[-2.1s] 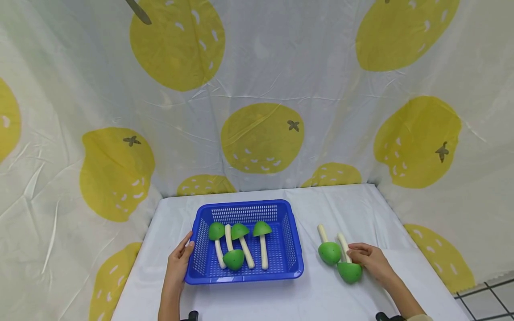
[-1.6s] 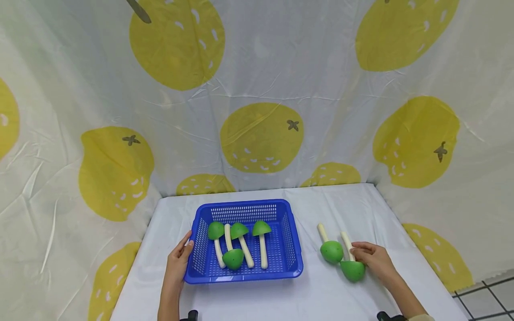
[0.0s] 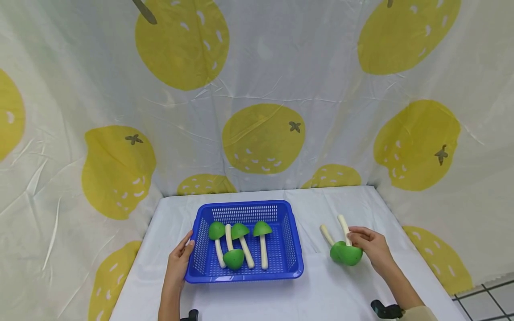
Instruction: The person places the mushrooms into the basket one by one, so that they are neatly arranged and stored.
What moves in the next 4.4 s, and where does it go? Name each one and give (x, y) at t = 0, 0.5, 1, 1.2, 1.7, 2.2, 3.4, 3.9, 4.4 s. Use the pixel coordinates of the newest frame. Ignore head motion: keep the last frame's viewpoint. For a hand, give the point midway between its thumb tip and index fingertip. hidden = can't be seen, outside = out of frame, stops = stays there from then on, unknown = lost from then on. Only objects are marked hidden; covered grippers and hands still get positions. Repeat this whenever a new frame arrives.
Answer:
green-capped toy mushroom: (349, 246) (344, 243) (335, 234) (328, 233) (314, 229) (307, 230) (284, 229) (277, 230) (266, 235)
right hand: (355, 232) (349, 228) (343, 221) (334, 220) (319, 215) (313, 215) (290, 215) (282, 216) (272, 222)

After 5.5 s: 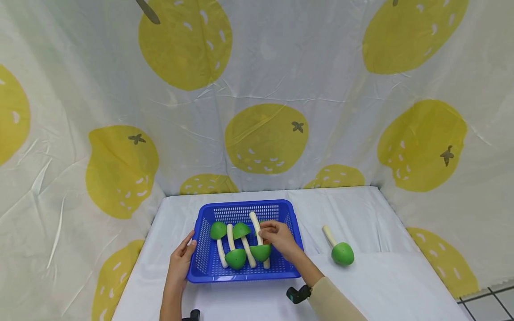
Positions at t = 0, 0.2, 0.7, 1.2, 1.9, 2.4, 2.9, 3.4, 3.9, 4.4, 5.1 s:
right hand: (265, 230) (264, 232) (261, 237) (261, 239) (262, 241) (262, 241) (269, 237) (280, 225) (301, 215) (320, 219) (336, 223)

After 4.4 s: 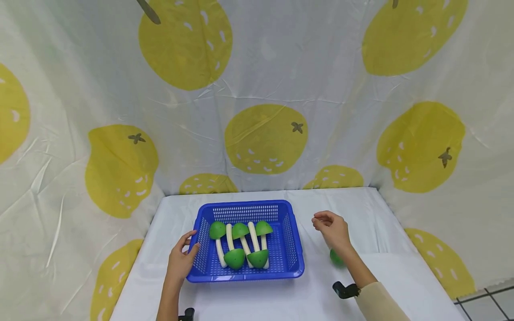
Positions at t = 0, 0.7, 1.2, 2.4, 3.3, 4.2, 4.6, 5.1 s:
green-capped toy mushroom: (335, 253) (335, 253) (335, 253) (338, 251) (336, 242) (328, 232) (321, 230) (310, 227)
right hand: (319, 219) (335, 224) (341, 230) (339, 244) (340, 234) (332, 222) (324, 219) (313, 217)

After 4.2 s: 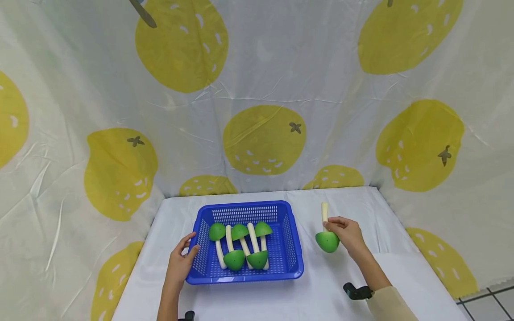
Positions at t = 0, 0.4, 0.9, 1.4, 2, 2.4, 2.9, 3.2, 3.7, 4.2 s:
green-capped toy mushroom: (326, 233) (319, 230) (308, 228) (295, 229) (286, 231) (277, 234) (271, 239) (271, 242) (274, 245) (277, 247)
right hand: (331, 222) (323, 219) (312, 217) (300, 219) (291, 221) (281, 224) (275, 228) (274, 231) (278, 233) (283, 228)

